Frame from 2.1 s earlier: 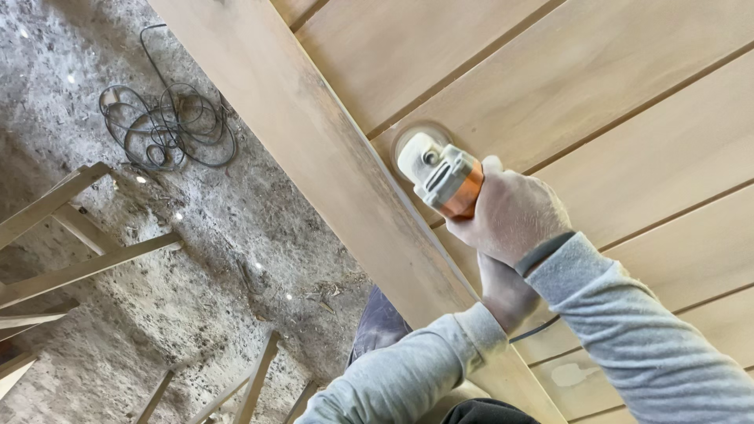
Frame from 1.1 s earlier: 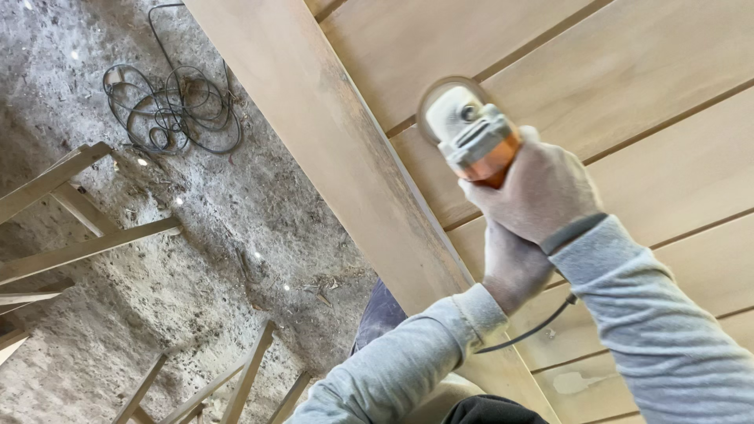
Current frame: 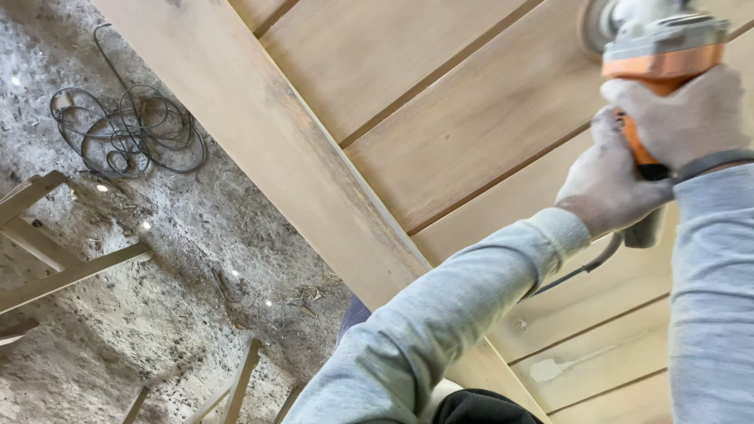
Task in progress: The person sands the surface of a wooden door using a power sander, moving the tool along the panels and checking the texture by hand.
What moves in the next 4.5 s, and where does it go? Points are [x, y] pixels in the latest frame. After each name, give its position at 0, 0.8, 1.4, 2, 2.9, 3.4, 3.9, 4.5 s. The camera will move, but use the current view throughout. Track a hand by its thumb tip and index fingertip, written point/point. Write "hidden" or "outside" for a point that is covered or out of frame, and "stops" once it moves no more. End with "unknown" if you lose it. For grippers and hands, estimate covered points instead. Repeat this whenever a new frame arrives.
orange and grey corded power sander: [657, 80] [517, 158] [704, 69] [513, 133] [532, 191] [604, 163] [514, 104] [554, 149]
left hand: [693, 180]/[614, 114] [620, 215]/[601, 195] [730, 167]/[643, 106] [589, 209]/[539, 169] [614, 259]/[596, 236] [649, 251]/[574, 194] [606, 183]/[533, 142] [648, 206]/[627, 187]
right hand: [613, 84]/[633, 57] [505, 176]/[538, 152] [659, 74]/[674, 57] [488, 156]/[523, 133] [508, 209]/[549, 189] [565, 173]/[591, 152] [487, 127]/[526, 98] [534, 162]/[574, 142]

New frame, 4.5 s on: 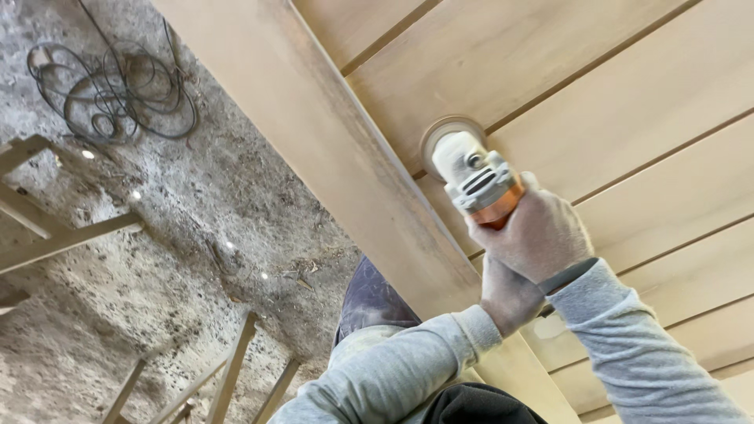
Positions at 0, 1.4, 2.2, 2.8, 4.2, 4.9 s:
orange and grey corded power sander: [494, 203] [484, 211] [502, 281] [524, 271] outside [706, 135]
left hand: [572, 267]/[558, 243] [542, 285]/[526, 249] [554, 351]/[542, 313] [590, 342]/[583, 324] [703, 138]/[655, 33] [689, 240]/[651, 141]
right hand: [473, 219]/[512, 198] [454, 227]/[497, 207] [472, 296]/[512, 278] [506, 294]/[545, 274] outside/[697, 13] [668, 128]/[683, 140]

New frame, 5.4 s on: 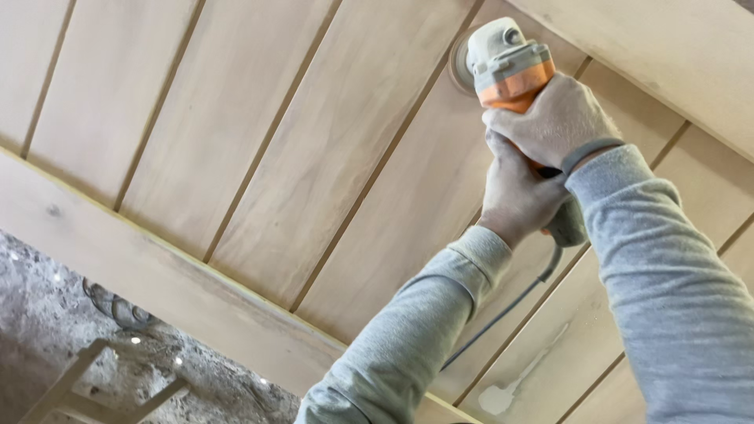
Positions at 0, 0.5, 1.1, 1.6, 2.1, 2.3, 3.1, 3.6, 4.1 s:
orange and grey corded power sander: [521, 97] [459, 211] [493, 234] [491, 250] [438, 300] [444, 286] [546, 180] [442, 291] [511, 247]
left hand: [592, 164]/[516, 128] [548, 250]/[507, 227] [586, 271]/[578, 264] [582, 289]/[575, 284] [542, 322]/[529, 314] [554, 316]/[538, 302] [625, 244]/[594, 228] [536, 319]/[524, 306] [603, 275]/[606, 260]
right hand: [491, 119]/[523, 109] [451, 234]/[477, 206] [483, 260]/[502, 227] [477, 271]/[509, 245] [435, 328]/[446, 291] [444, 316]/[455, 276] [522, 205]/[549, 179] [440, 317]/[458, 284] [506, 274]/[527, 243]

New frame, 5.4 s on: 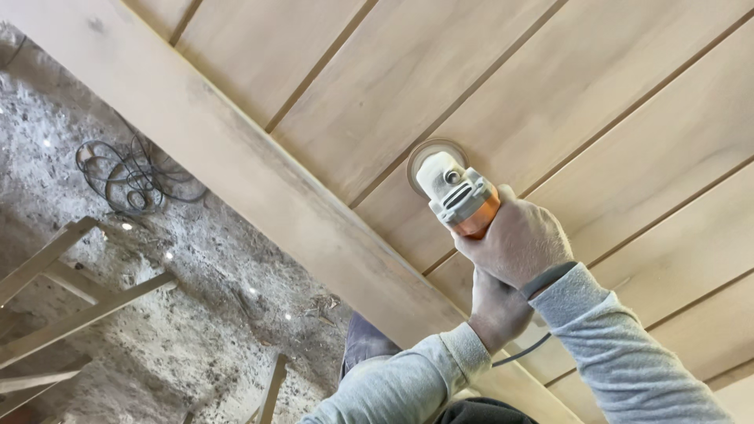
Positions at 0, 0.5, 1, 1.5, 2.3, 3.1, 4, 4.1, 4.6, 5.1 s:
orange and grey corded power sander: [476, 212] [467, 230] [678, 76] outside [517, 160] [483, 220] outside outside [594, 139] [476, 221]
left hand: [549, 276]/[527, 249] [576, 280]/[568, 263] outside/[719, 173] outside/[727, 61] [586, 230]/[560, 206] [580, 271]/[570, 255] outside/[725, 74] outside/[718, 74] [664, 220]/[631, 195] [559, 283]/[542, 265]
right hand: [452, 233]/[492, 216] [458, 255]/[490, 223] [637, 110]/[677, 86] [746, 22]/outside [494, 183]/[526, 165] [477, 245]/[505, 211] [738, 11]/outside [742, 14]/outside [559, 160]/[595, 140] [463, 245]/[500, 219]

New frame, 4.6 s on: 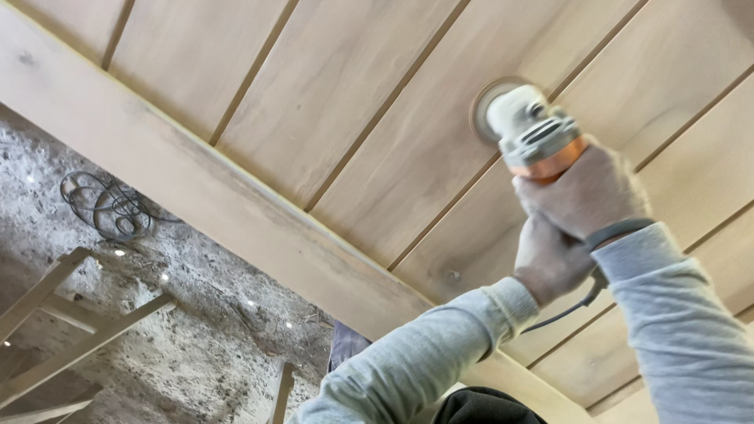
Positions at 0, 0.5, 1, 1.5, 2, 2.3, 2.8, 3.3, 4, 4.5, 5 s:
orange and grey corded power sander: [553, 159] [449, 240] [504, 235] [473, 221] [473, 274] [515, 240] [605, 135] [461, 254] [549, 148] [450, 206] [655, 76]
left hand: [619, 237]/[592, 210] [530, 297]/[515, 280] [600, 281]/[598, 281] [555, 278]/[549, 262] [572, 332]/[566, 318] [614, 287]/[618, 281] [666, 218]/[606, 180] [556, 292]/[546, 277] [616, 223]/[600, 214] [500, 274]/[473, 249] [462, 224]/[429, 175]
right hand: [521, 181]/[556, 159] [435, 264]/[470, 238] [490, 265]/[522, 230] [453, 245]/[492, 220] [455, 292]/[487, 263] [499, 271]/[533, 237] [562, 160]/[602, 147] [448, 277]/[474, 240] [518, 173]/[556, 159] [445, 231]/[470, 198] [613, 104]/[667, 94]

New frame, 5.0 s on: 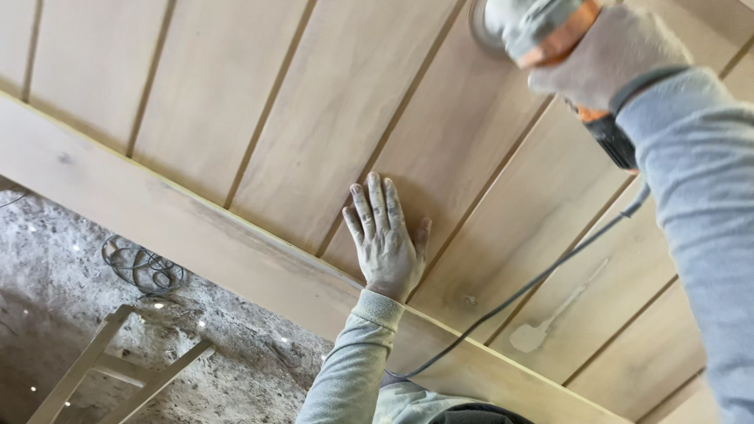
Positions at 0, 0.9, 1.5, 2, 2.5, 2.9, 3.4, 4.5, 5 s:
orange and grey corded power sander: [565, 47] [541, 130] [436, 257] [543, 149] [662, 278] [679, 359] [706, 418] [572, 335] [415, 232]
left hand: [426, 219]/[383, 179] [320, 183]/[291, 148] [289, 152]/[264, 123] [351, 221]/[315, 184] [335, 179]/[303, 143] [344, 185]/[314, 152] [394, 283]/[368, 250] outside [454, 350]/[395, 313]
right hand: [534, 81]/[582, 62] [515, 151]/[543, 143] [426, 277]/[446, 244] [510, 170]/[539, 149] [658, 271]/[658, 244] [724, 333]/[724, 305] [731, 400]/[720, 358] [560, 319]/[543, 294] [389, 242]/[394, 222]

